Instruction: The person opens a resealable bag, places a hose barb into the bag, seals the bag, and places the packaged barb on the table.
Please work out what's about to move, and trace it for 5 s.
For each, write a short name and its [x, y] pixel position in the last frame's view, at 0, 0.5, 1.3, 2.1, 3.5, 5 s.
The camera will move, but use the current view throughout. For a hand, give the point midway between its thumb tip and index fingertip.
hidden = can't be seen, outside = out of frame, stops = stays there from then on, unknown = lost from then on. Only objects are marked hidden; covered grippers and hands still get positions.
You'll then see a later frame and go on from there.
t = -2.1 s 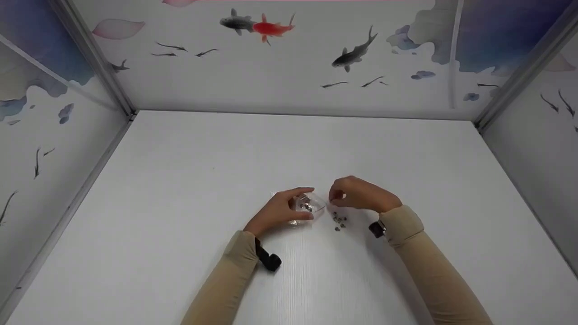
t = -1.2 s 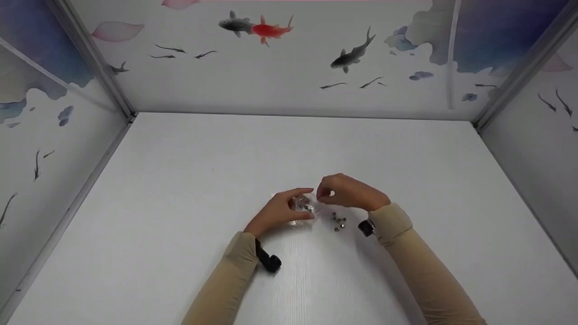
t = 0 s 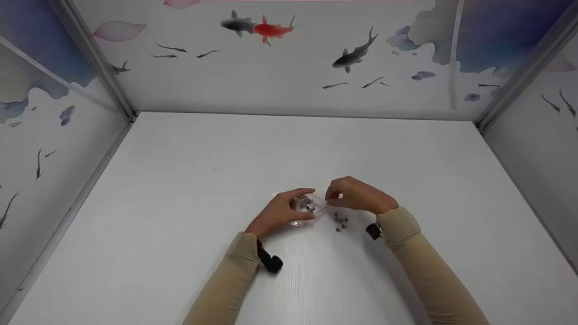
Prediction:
small metal thumbtack: [336, 214] [336, 214] [335, 214] [335, 214] [328, 199] [317, 198]
right hand: [331, 205] [340, 211] [338, 216] [339, 216] [334, 203] [323, 202]

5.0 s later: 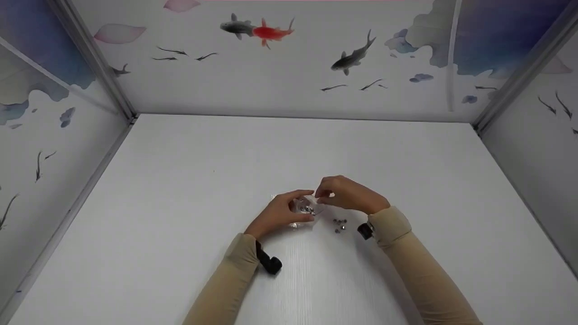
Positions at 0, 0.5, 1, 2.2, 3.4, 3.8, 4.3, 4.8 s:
small metal thumbtack: [345, 220] [345, 220] [345, 220] [344, 221] [338, 214] [331, 204] [322, 201] [317, 201]
right hand: [322, 203] [330, 205] [341, 214] [348, 222] [341, 214] [336, 207] [327, 204] [322, 205]

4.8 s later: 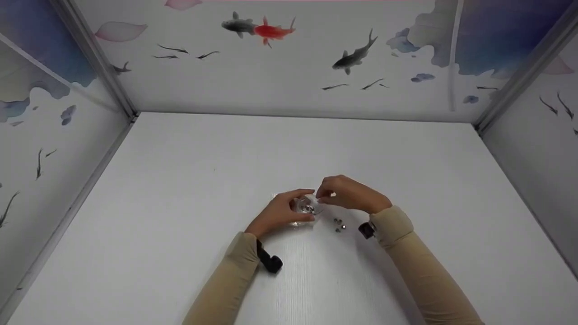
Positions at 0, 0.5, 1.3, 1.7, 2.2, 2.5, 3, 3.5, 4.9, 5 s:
small metal thumbtack: [340, 221] [340, 221] [340, 221] [340, 221] [340, 222] [340, 222] [338, 220] [338, 218] [326, 205] [324, 204]
right hand: [323, 204] [325, 205] [338, 213] [342, 219] [342, 224] [341, 225] [342, 222] [342, 220] [331, 207] [329, 207]

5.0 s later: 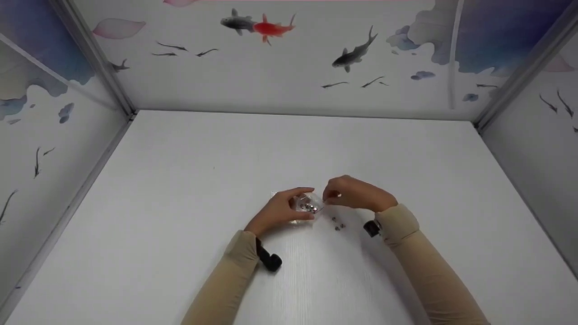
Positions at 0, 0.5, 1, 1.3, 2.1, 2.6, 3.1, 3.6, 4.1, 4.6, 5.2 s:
small metal thumbtack: [334, 219] [334, 219] [334, 219] [334, 219] [334, 219] [334, 219] [333, 220] [333, 219] [333, 218] [331, 213] [327, 205]
right hand: [329, 205] [322, 203] [320, 202] [322, 203] [334, 212] [337, 222] [337, 222] [337, 220] [337, 218] [337, 212] [332, 206]

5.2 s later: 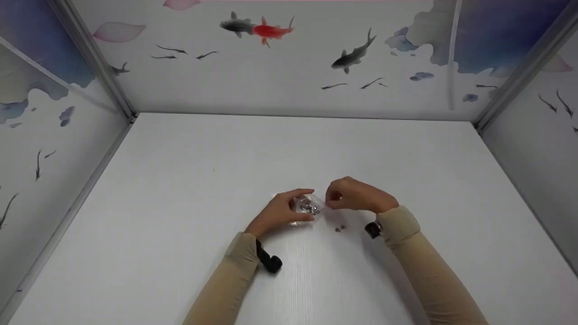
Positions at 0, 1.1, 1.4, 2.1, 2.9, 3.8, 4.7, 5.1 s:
small metal thumbtack: [343, 227] [343, 227] [343, 227] [343, 227] [343, 227] [342, 227] [339, 223] [336, 213]
right hand: [332, 207] [321, 203] [321, 202] [326, 205] [342, 219] [346, 228] [343, 223] [341, 215]

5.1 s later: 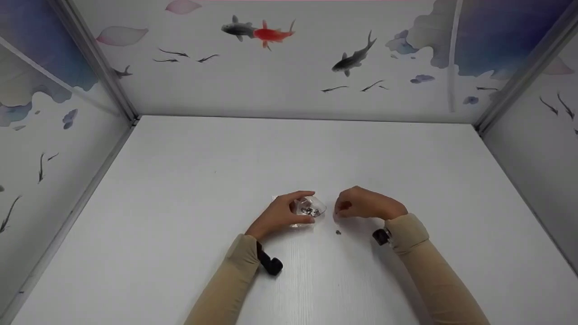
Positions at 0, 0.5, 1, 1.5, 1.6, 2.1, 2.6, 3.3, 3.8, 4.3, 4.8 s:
small metal thumbtack: [336, 216] [329, 207] [320, 204] [317, 203] [317, 204] hidden hidden hidden hidden hidden hidden
right hand: [341, 217] [332, 209] [325, 206] [322, 206] [322, 205] [324, 206] [334, 215] [342, 231] [342, 235] [341, 233] [338, 228]

